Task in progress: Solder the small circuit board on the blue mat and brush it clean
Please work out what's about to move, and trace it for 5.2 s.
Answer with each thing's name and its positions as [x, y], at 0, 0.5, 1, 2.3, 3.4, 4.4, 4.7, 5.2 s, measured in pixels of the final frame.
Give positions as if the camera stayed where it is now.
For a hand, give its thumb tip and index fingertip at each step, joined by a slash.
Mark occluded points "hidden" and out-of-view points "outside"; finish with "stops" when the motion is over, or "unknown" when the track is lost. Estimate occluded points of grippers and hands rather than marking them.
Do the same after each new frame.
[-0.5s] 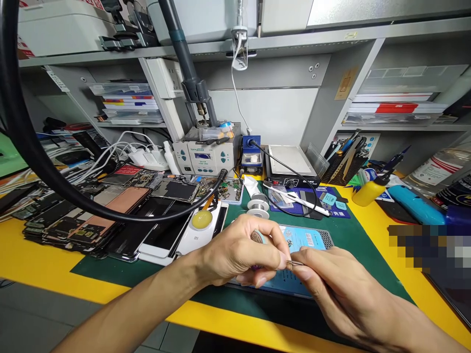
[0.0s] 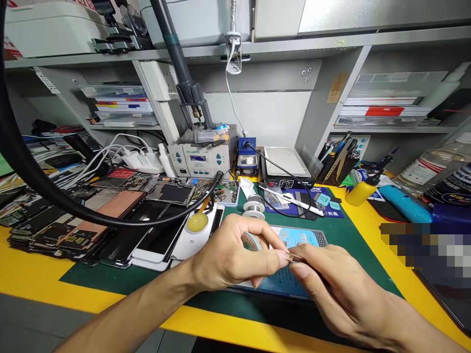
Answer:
small spool of desoldering wick: [251, 242] [250, 241] [252, 243] [252, 245] [253, 252] [253, 243] [253, 245] [252, 241]
metal tweezers: [297, 258] [296, 257] [295, 258] [294, 260] [294, 255] [291, 239] [299, 245] [313, 258]
left hand: [292, 263]/[286, 264] [296, 263]/[283, 262] [291, 260]/[282, 261] [286, 265]/[278, 264] [288, 261]/[279, 265] [289, 241]/[288, 262] [284, 241]/[286, 260] [288, 238]/[287, 248]
right hand: [297, 268]/[295, 280] [296, 266]/[299, 282] [293, 265]/[301, 285] [295, 266]/[305, 288] [295, 264]/[305, 287] [293, 245]/[313, 282] [289, 248]/[306, 276] [292, 229]/[315, 275]

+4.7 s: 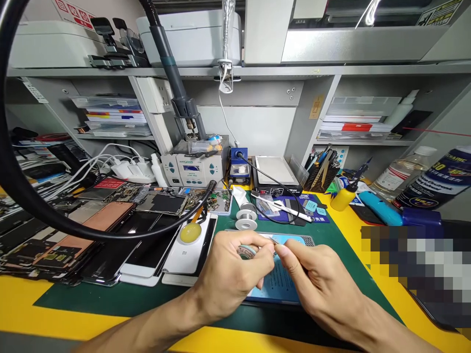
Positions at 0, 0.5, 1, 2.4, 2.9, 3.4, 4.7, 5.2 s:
small spool of desoldering wick: [246, 253] [245, 249] [248, 256] [248, 258] [247, 250] [248, 262] [248, 255] [251, 263]
metal tweezers: [288, 251] [301, 262] [307, 274] [303, 278] [306, 272] [283, 254] [304, 272] [300, 267]
left hand: [275, 248]/[277, 265] [278, 244]/[277, 254] [279, 255]/[282, 267] [277, 268]/[276, 280] [276, 256]/[275, 266] [273, 255]/[278, 270] [282, 255]/[277, 274] [270, 228]/[281, 264]
right hand: [279, 254]/[295, 280] [282, 236]/[302, 278] [286, 250]/[318, 299] [281, 257]/[315, 304] [284, 246]/[294, 297] [283, 261]/[294, 289] [283, 245]/[301, 295] [282, 242]/[295, 287]

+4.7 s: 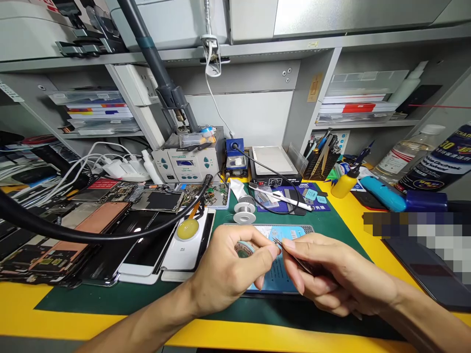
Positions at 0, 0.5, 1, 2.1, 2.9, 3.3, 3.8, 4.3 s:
metal tweezers: [303, 265] [300, 260] [288, 233] [306, 242] [305, 242] [307, 241] [305, 244] [308, 239]
left hand: [280, 248]/[275, 268] [266, 221]/[280, 257] [264, 218]/[273, 253] [275, 258]/[270, 264] [274, 259]/[271, 263] [277, 263]/[268, 262] [277, 258]/[269, 260] [273, 263]/[267, 262]
right hand: [281, 238]/[301, 288] [280, 234]/[294, 279] [283, 240]/[289, 264] [281, 251]/[298, 269] [280, 252]/[299, 270] [282, 252]/[299, 269] [280, 253]/[299, 273] [280, 253]/[301, 266]

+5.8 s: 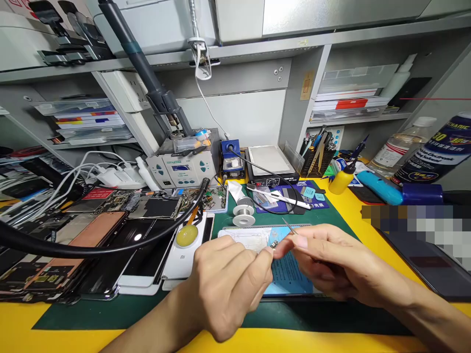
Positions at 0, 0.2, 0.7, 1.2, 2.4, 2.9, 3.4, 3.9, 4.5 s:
metal tweezers: [291, 229] [290, 240] [298, 273] [298, 272] [303, 273] [304, 273] [309, 278] [303, 270] [281, 245]
left hand: [261, 262]/[271, 258] [264, 271]/[274, 259] [267, 271]/[275, 260] [266, 277]/[273, 260] [274, 255]/[280, 272] [276, 256]/[286, 274] [279, 265]/[280, 276] [276, 253]/[280, 269] [272, 249]/[273, 263]
right hand: [291, 238]/[282, 261] [291, 239]/[284, 273] [281, 246]/[289, 289] [277, 244]/[290, 284] [280, 242]/[290, 285] [282, 244]/[293, 290] [282, 256]/[312, 295] [282, 250]/[298, 282] [288, 259]/[287, 276]

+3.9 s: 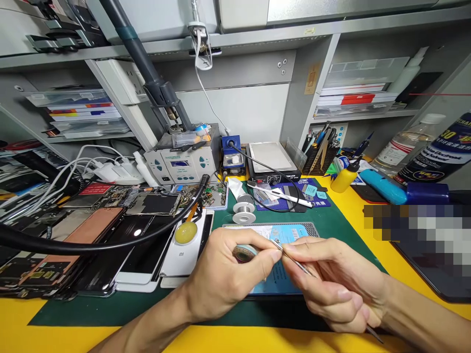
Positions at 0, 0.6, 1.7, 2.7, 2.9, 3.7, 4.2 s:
metal tweezers: [305, 270] [282, 244] [281, 251] [311, 279] [311, 279] [312, 276] [296, 237]
left hand: [278, 253]/[281, 269] [273, 248]/[274, 262] [274, 252]/[279, 265] [279, 259]/[277, 274] [278, 260]/[277, 275] [261, 246]/[272, 244] [264, 245]/[272, 249]
right hand: [283, 249]/[300, 282] [290, 258]/[288, 275] [291, 260]/[296, 285] [283, 253]/[319, 293] [287, 253]/[315, 290] [284, 239]/[282, 278] [272, 241]/[288, 256]

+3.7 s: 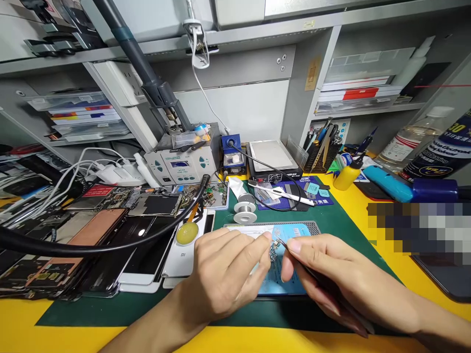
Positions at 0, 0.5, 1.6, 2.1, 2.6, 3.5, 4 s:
metal tweezers: [315, 277] [298, 238] [296, 233] [295, 231] [302, 233] [308, 221] [311, 232]
left hand: [263, 247]/[273, 244] [265, 245]/[274, 250] [269, 264]/[279, 254] [267, 272]/[278, 259] [268, 257]/[278, 251] [264, 232]/[277, 243] [279, 252]/[272, 259]
right hand: [286, 239]/[284, 278] [274, 242]/[290, 257] [278, 248]/[299, 256] [284, 237]/[307, 256] [280, 248]/[307, 259] [291, 226]/[294, 239] [280, 246]/[291, 251]

